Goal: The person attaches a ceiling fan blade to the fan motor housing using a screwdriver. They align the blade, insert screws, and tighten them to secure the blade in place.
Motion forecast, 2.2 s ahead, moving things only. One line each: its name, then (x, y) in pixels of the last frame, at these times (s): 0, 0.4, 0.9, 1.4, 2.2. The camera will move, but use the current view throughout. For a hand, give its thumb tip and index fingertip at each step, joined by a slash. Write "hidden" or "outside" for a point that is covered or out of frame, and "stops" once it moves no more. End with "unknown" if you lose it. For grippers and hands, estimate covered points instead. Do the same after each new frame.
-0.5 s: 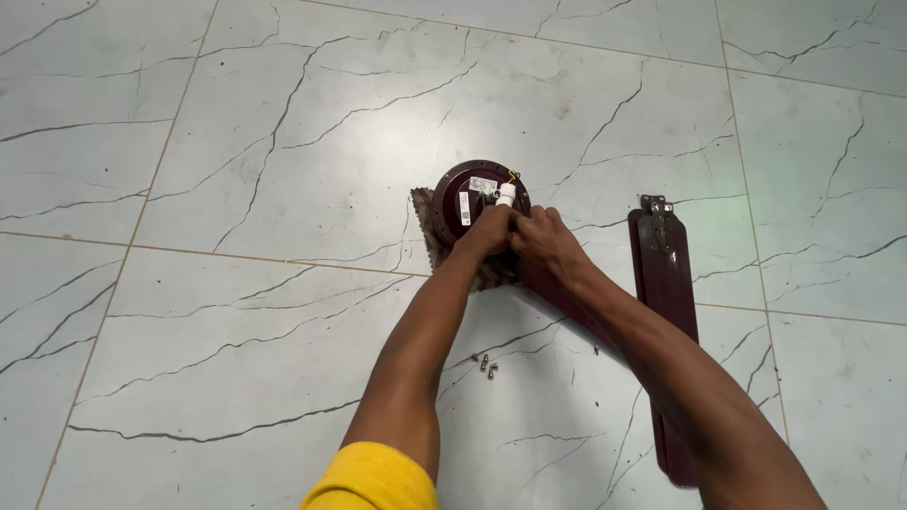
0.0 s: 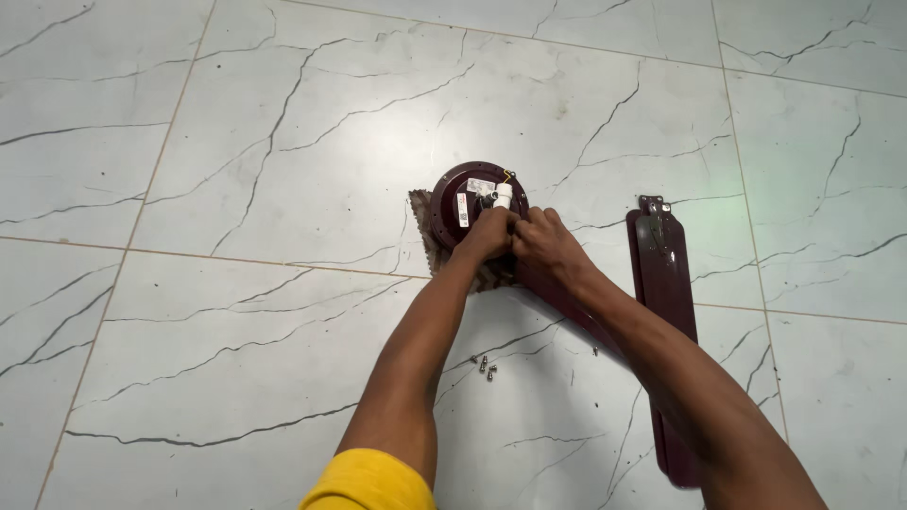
right hand: (529, 239)/(534, 245) (525, 241)/(527, 240) (522, 247)/(520, 237) (516, 238)/(520, 228) (528, 235)/(532, 235)

